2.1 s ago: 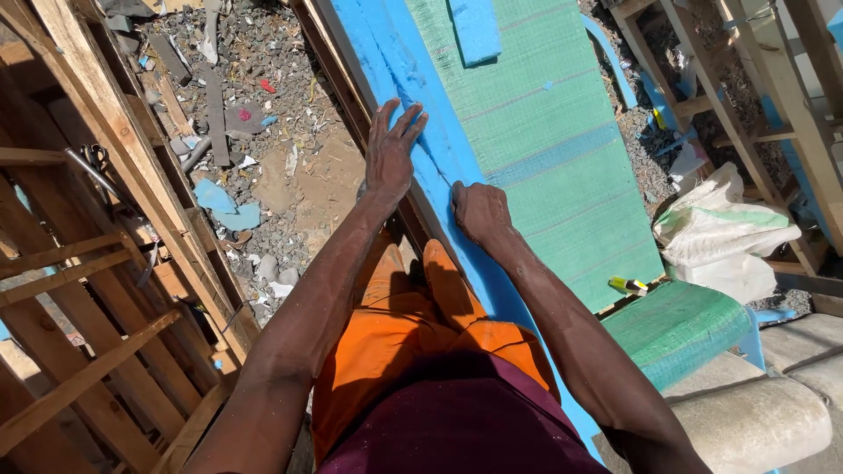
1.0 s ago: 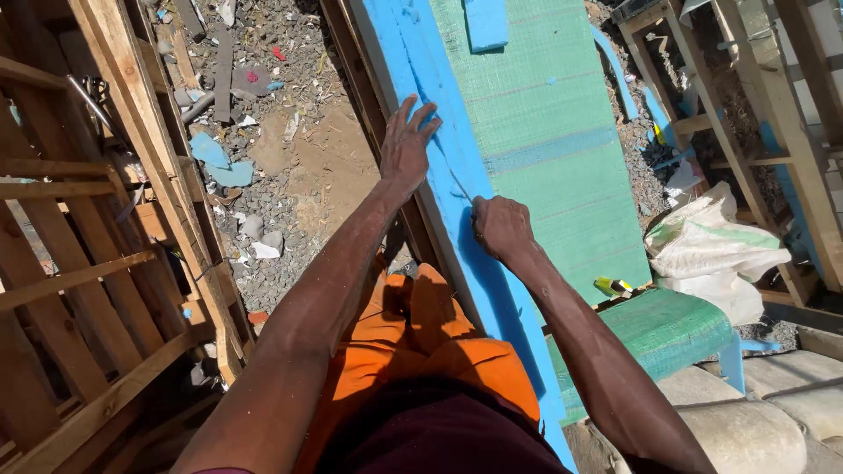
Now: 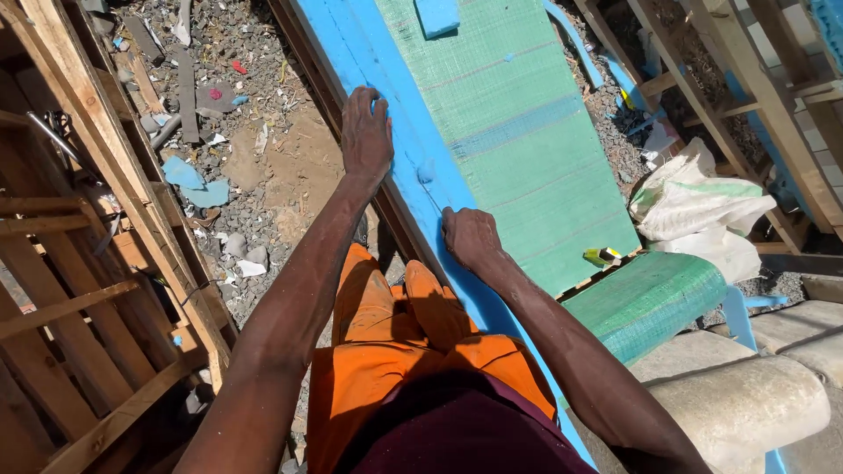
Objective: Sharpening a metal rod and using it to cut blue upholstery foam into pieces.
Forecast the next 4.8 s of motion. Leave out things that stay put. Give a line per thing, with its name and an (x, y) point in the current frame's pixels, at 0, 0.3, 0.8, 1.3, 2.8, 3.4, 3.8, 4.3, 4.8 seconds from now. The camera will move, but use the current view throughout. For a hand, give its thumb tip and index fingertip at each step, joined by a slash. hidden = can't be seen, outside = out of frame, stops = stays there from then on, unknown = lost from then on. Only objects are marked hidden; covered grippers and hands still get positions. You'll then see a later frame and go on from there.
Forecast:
thin metal cutting blade: (433, 199) (427, 184) (430, 191) (434, 196) (463, 258) (492, 299) (497, 311) (495, 314) (496, 319)
left hand: (383, 117)/(386, 108) (413, 160)/(411, 157) (401, 159)/(415, 142) (402, 161)/(418, 143) (439, 240)/(450, 222) (430, 240)/(449, 219) (430, 240)/(452, 220) (488, 308)/(488, 305) (474, 291)/(484, 283)
right hand: (450, 220)/(455, 225) (446, 204)/(450, 215) (453, 209)/(458, 220) (457, 220)/(464, 230) (485, 282)/(488, 281) (512, 323)/(511, 321) (516, 330)/(517, 332) (509, 334)/(515, 341) (520, 339)/(528, 350)

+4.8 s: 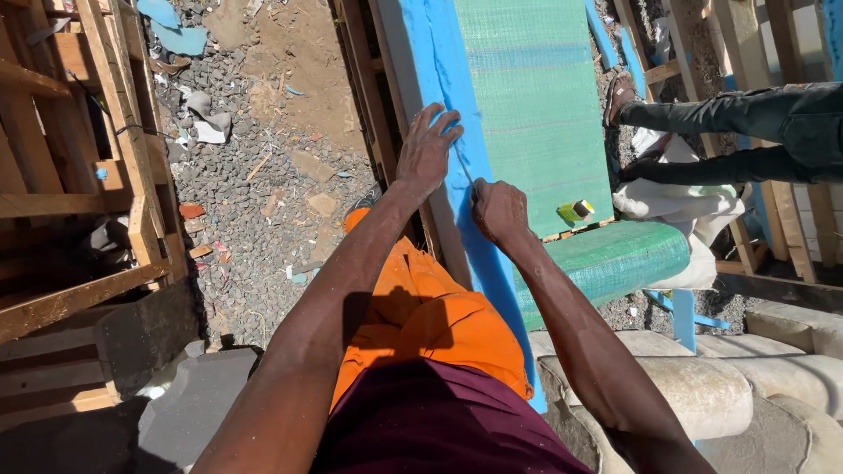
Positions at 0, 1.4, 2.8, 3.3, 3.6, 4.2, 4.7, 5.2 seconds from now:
thin metal cutting blade: (464, 166) (494, 251) (504, 300) (509, 331) (506, 320) (502, 311) (508, 355) (525, 391)
left hand: (446, 141)/(459, 134) (482, 197)/(474, 191) (461, 212)/(477, 197) (471, 220)/(474, 201) (498, 301)/(497, 288) (499, 309)/(504, 297) (489, 309)/(512, 293) (495, 306)/(500, 286)
right hand: (484, 192)/(489, 210) (506, 266)/(511, 282) (521, 333)/(524, 340) (530, 361)/(530, 368) (525, 354)/(522, 353) (515, 335)/(515, 338) (529, 378)/(526, 382) (542, 424)/(544, 427)

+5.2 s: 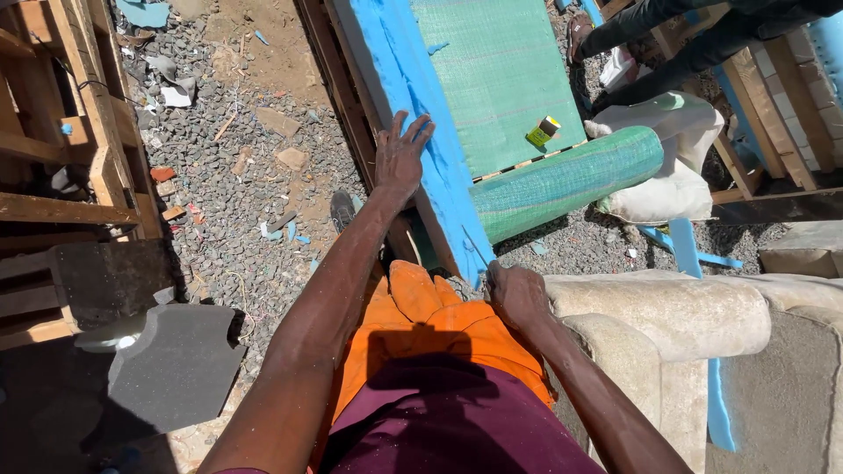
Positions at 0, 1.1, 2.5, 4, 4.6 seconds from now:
thin metal cutting blade: (478, 252) (487, 279) (445, 265) (550, 185) outside
left hand: (425, 144)/(427, 122) (440, 214)/(458, 193) (432, 203)/(453, 193) (386, 122)/(378, 126) (166, 73)/(164, 62)
right hand: (499, 281)/(504, 288) (495, 303)/(497, 300) (456, 308)/(452, 291) (529, 230)/(519, 240) (320, 30)/(322, 64)

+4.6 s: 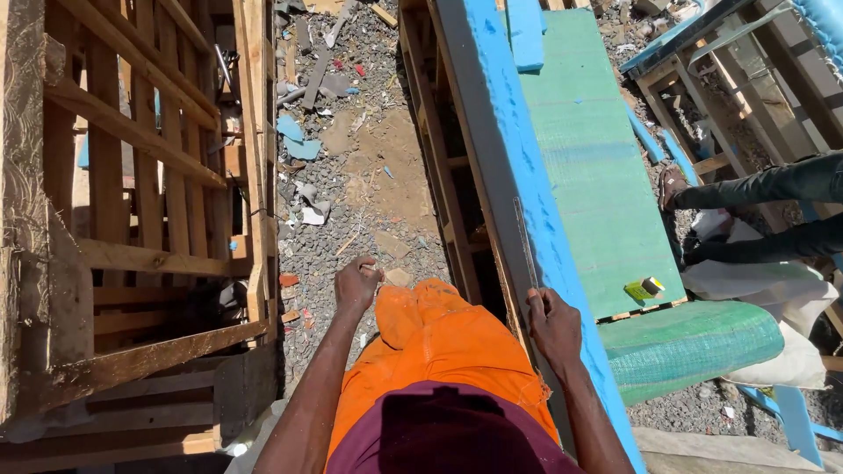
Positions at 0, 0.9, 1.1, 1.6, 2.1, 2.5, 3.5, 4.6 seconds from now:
thin metal cutting blade: (527, 246) (526, 7) outside outside outside outside outside outside
left hand: (377, 272)/(375, 261) (385, 46)/(385, 53) (386, 5)/(386, 9) outside outside outside outside outside
right hand: (536, 288)/(530, 310) (527, 47)/(517, 71) (514, 11)/(505, 15) outside outside outside outside outside

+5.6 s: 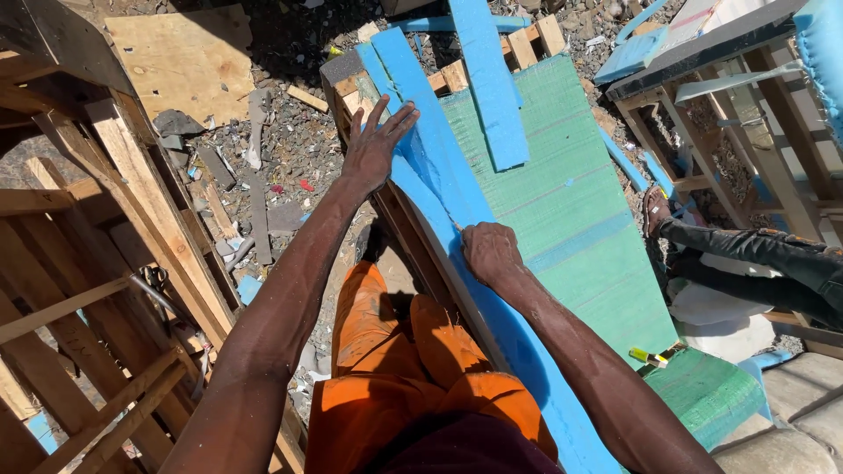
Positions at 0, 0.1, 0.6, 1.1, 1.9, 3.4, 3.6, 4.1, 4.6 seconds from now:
thin metal cutting blade: (454, 222) (453, 220) (453, 213) (458, 204) (472, 214) (466, 251) (477, 267) stops
left hand: (378, 145)/(418, 112) (391, 142)/(417, 115) (444, 172)/(441, 174) (430, 193)/(455, 172) (429, 191)/(458, 170) (427, 207)/(454, 188) (422, 206)/(451, 185) (443, 207)/(450, 187) (474, 237)/(459, 234)
right hand: (470, 236)/(473, 246) (470, 238)/(474, 246) (460, 219)/(470, 227) (466, 209)/(473, 216) (480, 218)/(493, 212) (481, 259)/(484, 260) (492, 271)/(495, 273) (493, 272)/(496, 276) (493, 279)/(496, 284)

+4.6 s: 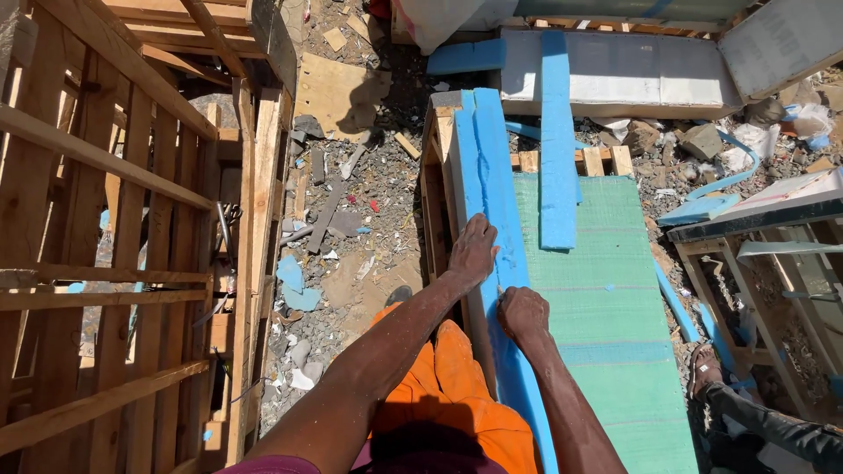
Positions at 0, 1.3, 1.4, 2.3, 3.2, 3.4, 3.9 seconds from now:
thin metal cutting blade: (499, 286) (500, 303) (500, 308) stops
left hand: (505, 244)/(493, 238) (482, 246)/(491, 216) (481, 247)/(494, 219) (467, 261)/(496, 246) stops
right hand: (509, 296)/(511, 306) (507, 314)/(513, 322) (510, 317)/(513, 325) (497, 324)/(498, 333) (499, 317)/(502, 324) (505, 323)/(507, 330) (495, 317)/(501, 332)

